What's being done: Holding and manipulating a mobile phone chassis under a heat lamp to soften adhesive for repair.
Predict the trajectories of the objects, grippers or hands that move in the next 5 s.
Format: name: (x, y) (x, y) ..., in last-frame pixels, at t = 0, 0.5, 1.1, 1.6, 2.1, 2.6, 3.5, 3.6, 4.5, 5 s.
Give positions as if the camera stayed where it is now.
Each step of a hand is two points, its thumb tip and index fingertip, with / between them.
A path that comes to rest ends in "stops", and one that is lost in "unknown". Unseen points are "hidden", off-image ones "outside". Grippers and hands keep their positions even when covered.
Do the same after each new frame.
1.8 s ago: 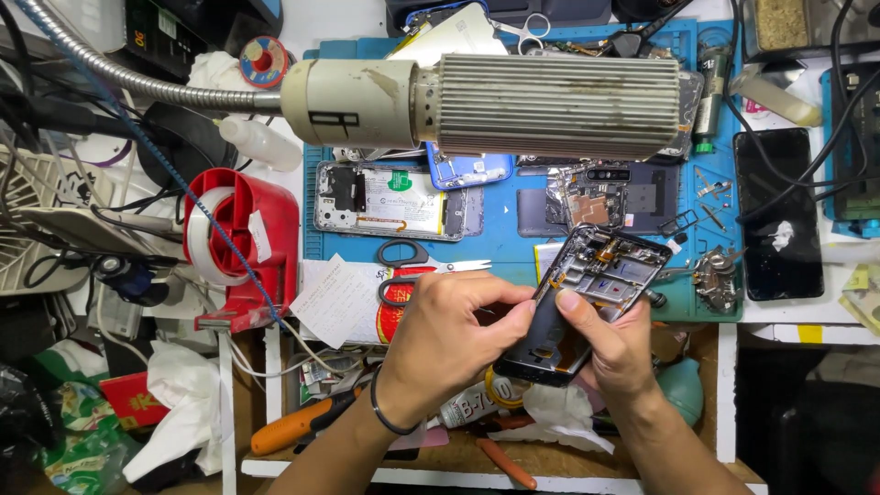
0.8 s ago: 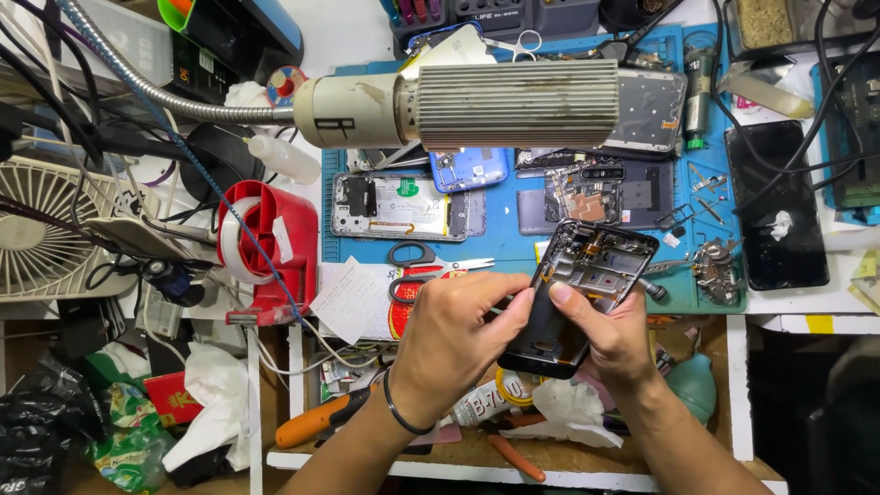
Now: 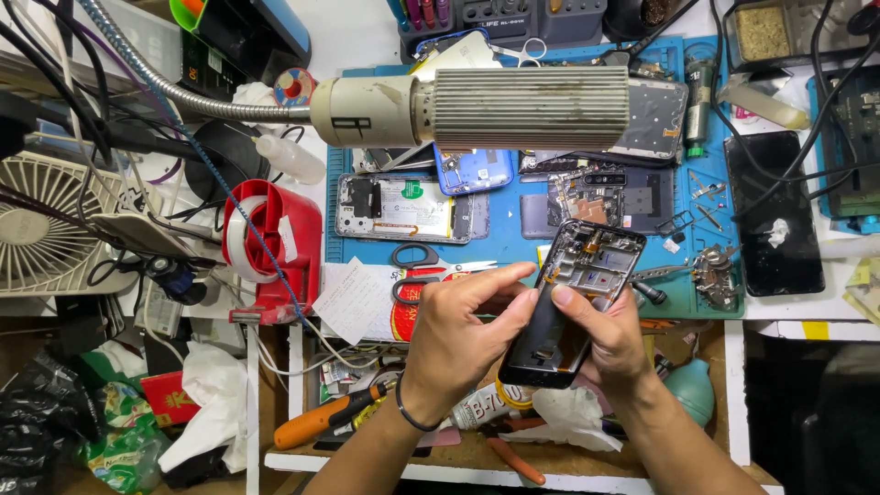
thin brass hand tool: hidden (501, 342) (497, 343) (499, 342) (500, 342) (500, 338) hidden hidden hidden (525, 305)
tiny silver side button: hidden hidden hidden hidden hidden hidden hidden hidden (514, 267) (511, 225)
left hand: (531, 296)/(533, 266) (533, 299)/(542, 266) (518, 307)/(528, 295) (524, 298)/(535, 264) (522, 299)/(533, 271) (523, 299)/(524, 264) (524, 271)/(529, 267) (525, 269)/(529, 268) (514, 258)/(523, 266) (501, 214)/(512, 215)
right hand: (557, 291)/(550, 273) (554, 295)/(549, 275) (549, 298)/(542, 279) (551, 294)/(545, 272) (547, 295)/(539, 274) (549, 292)/(543, 271) (542, 282)/(547, 266) (540, 283)/(549, 262) (552, 293)/(548, 267) (569, 285)/(568, 262)

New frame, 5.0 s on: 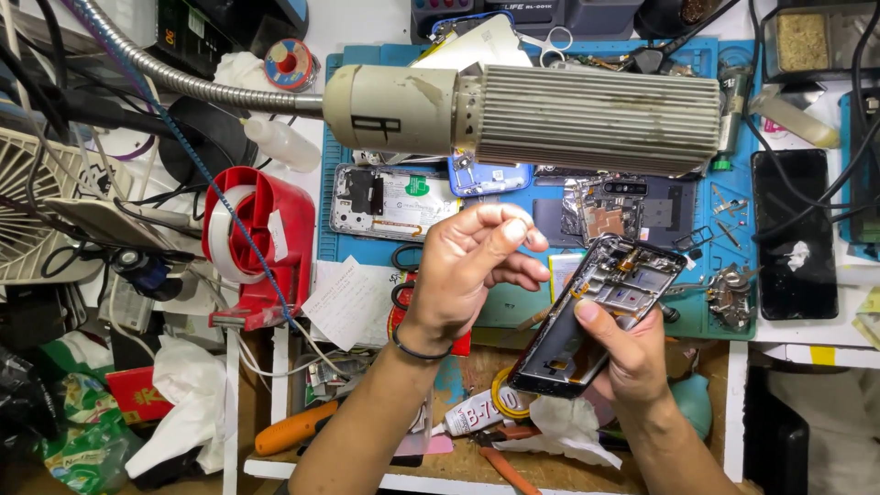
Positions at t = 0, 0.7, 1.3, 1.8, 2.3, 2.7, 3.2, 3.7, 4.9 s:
black phone chassis with orange flex cable: (600, 315) (599, 312) (599, 314) (600, 312) (599, 313) (599, 313) (600, 314) (604, 310) (550, 416)
left hand: (520, 226)/(530, 226) (558, 186)/(570, 211) (569, 188)/(587, 198) (574, 202)/(588, 199) (578, 198)/(584, 206) (571, 200)/(591, 194) (573, 189)/(594, 197) (586, 194)/(598, 193) (447, 383)/(454, 371)
right hand: (582, 302)/(583, 278) (587, 302)/(587, 272) (587, 303)/(593, 266) (588, 303)/(589, 268) (586, 304)/(586, 271) (588, 302)/(587, 271) (587, 301)/(591, 269) (598, 299)/(592, 273) (540, 432)/(543, 425)

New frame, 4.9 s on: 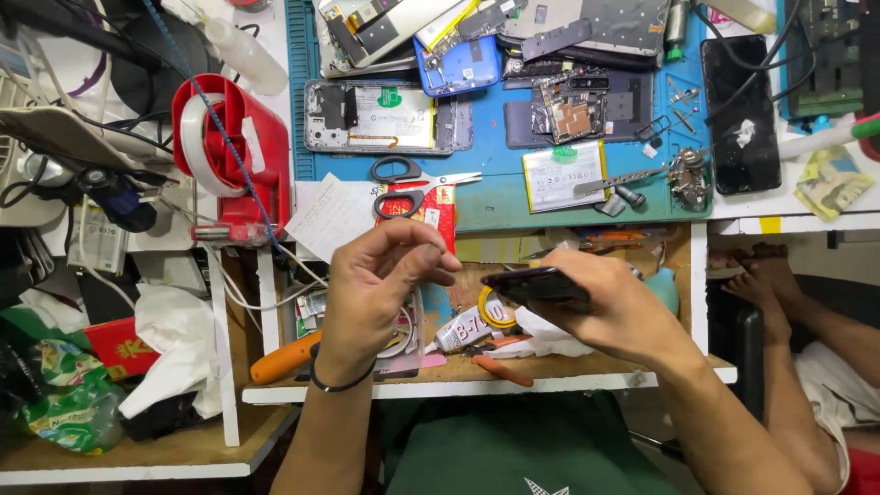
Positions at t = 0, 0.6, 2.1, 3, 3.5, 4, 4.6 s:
black phone chassis with orange flex cable: (536, 286) (555, 282) (618, 272) (615, 285) (587, 245) (585, 214) (589, 220)
thin brass hand tool: hidden hidden (561, 285) (570, 285) (531, 257) hidden hidden
left hand: (439, 247)/(445, 241) (427, 241)/(427, 226) (475, 208)/(476, 220) (497, 224)/(493, 230) (519, 236)/(521, 228) (545, 207)/(541, 206) (545, 211)/(544, 206)
right hand: (528, 303)/(531, 295) (538, 300)/(542, 288) (614, 255)/(613, 243) (619, 257)/(610, 252) (582, 225)/(577, 217) (562, 203)/(568, 180) (561, 212)/(572, 193)

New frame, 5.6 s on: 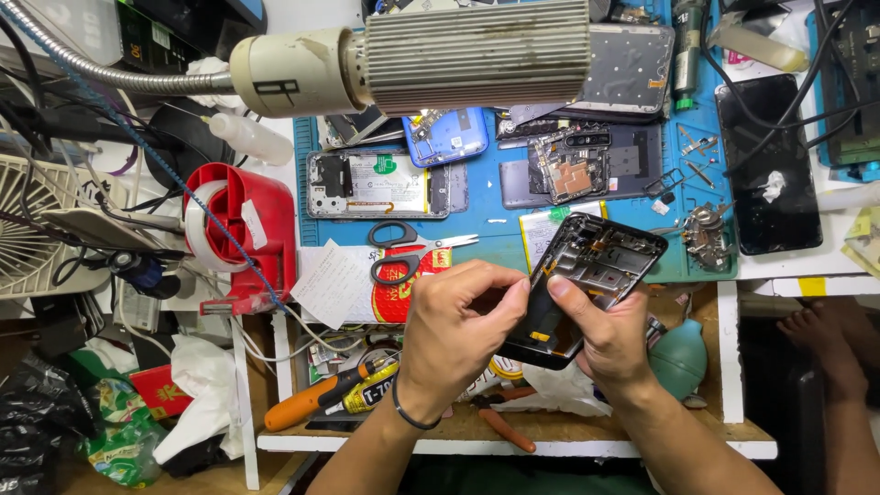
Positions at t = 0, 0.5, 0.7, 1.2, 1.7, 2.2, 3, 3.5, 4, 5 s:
black phone chassis with orange flex cable: (584, 290) (587, 286) (588, 287) (584, 290) (581, 293) (579, 296) (595, 311) (561, 307) (565, 301) (571, 299)
left hand: (525, 285)/(531, 291) (531, 303)/(536, 274) (536, 306)/(540, 282) (531, 307)/(536, 278) (535, 314)/(537, 286) (537, 326)/(532, 289) (566, 379)/(562, 335) (505, 299)/(518, 287) (518, 306)/(517, 278) (523, 323)/(520, 296)
right hand: (557, 281)/(564, 261) (568, 275)/(569, 251) (569, 276)/(569, 247) (569, 276)/(567, 252) (569, 279)/(560, 254) (571, 281)/(557, 264) (589, 312)/(571, 310) (537, 295)/(533, 272) (539, 290)/(541, 258) (553, 288)/(551, 267)

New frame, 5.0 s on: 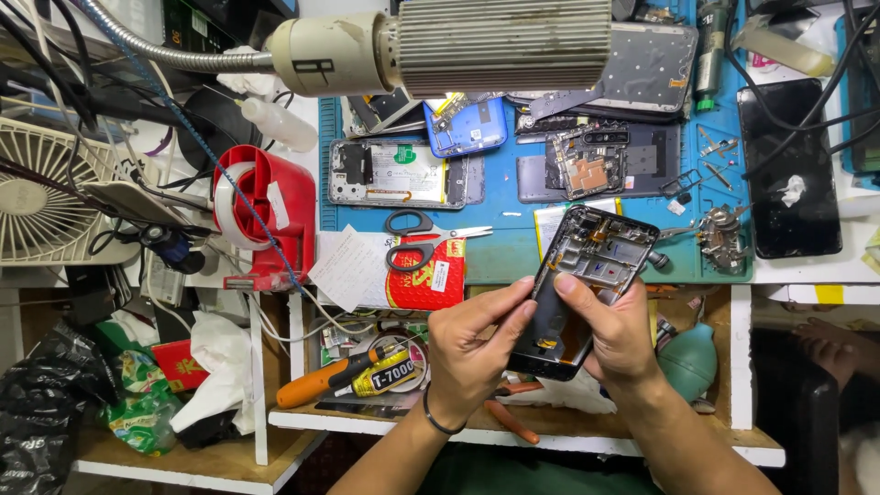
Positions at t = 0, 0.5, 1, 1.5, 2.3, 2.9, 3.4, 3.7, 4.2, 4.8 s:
black phone chassis with orange flex cable: (579, 290) (585, 288) (587, 288) (586, 295) (570, 299) (567, 316) (579, 329) (581, 316) (608, 299) (607, 315)
thin brass hand tool: hidden hidden hidden hidden hidden hidden (544, 313) (548, 305) (573, 286) (569, 298)
left hand: (530, 309)/(529, 283) (539, 312)/(531, 280) (538, 315)/(540, 283) (533, 324)/(540, 295) (522, 310)/(525, 273) (539, 304)/(543, 297) (564, 305)/(573, 288) (529, 283)/(561, 254) (466, 311)/(474, 279) (479, 256)/(484, 245)
right hand: (562, 280)/(561, 259) (571, 273)/(570, 253) (573, 275)/(569, 256) (573, 281)/(561, 261) (559, 275)/(557, 262) (560, 292)/(545, 289) (576, 295)/(566, 300) (578, 281)/(569, 286) (620, 267)/(605, 266) (619, 286)/(607, 283)

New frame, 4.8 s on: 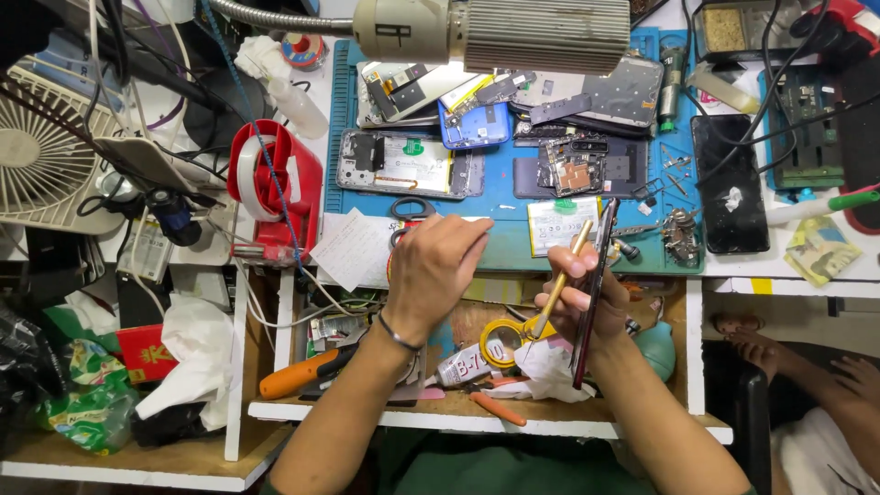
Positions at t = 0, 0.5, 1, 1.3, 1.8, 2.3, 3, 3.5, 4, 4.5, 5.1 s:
black phone chassis with orange flex cable: (594, 293) (604, 287) (597, 288) (590, 283) (570, 306) (552, 316) (685, 323) (571, 306) (524, 288) (452, 264) (591, 257)
thin brass hand tool: (561, 279) (570, 273) (567, 273) (554, 278) (522, 312) (517, 311) (525, 334) hidden hidden hidden (534, 342)
tiny silver side button: (506, 208) (499, 224) (490, 244) (485, 257) (501, 301) hidden hidden (480, 290) hidden hidden hidden
left hand: (484, 237)/(489, 228) (501, 198)/(497, 209) (492, 199)/(493, 209) (486, 265)/(481, 264) (498, 308)/(498, 290) (506, 326)/(505, 304) (501, 354)/(516, 335) (487, 317)/(484, 294) (474, 317)/(462, 282) (393, 251)/(399, 209) (525, 283)/(515, 236)
right hand: (605, 267)/(594, 266) (613, 264)/(603, 262) (609, 259)/(602, 258) (596, 261)/(590, 254) (564, 291)/(557, 282) (552, 299)/(542, 289) (680, 308)/(693, 284) (567, 288)/(568, 276) (516, 286)/(523, 264) (459, 293)/(446, 306) (611, 276)/(598, 274)

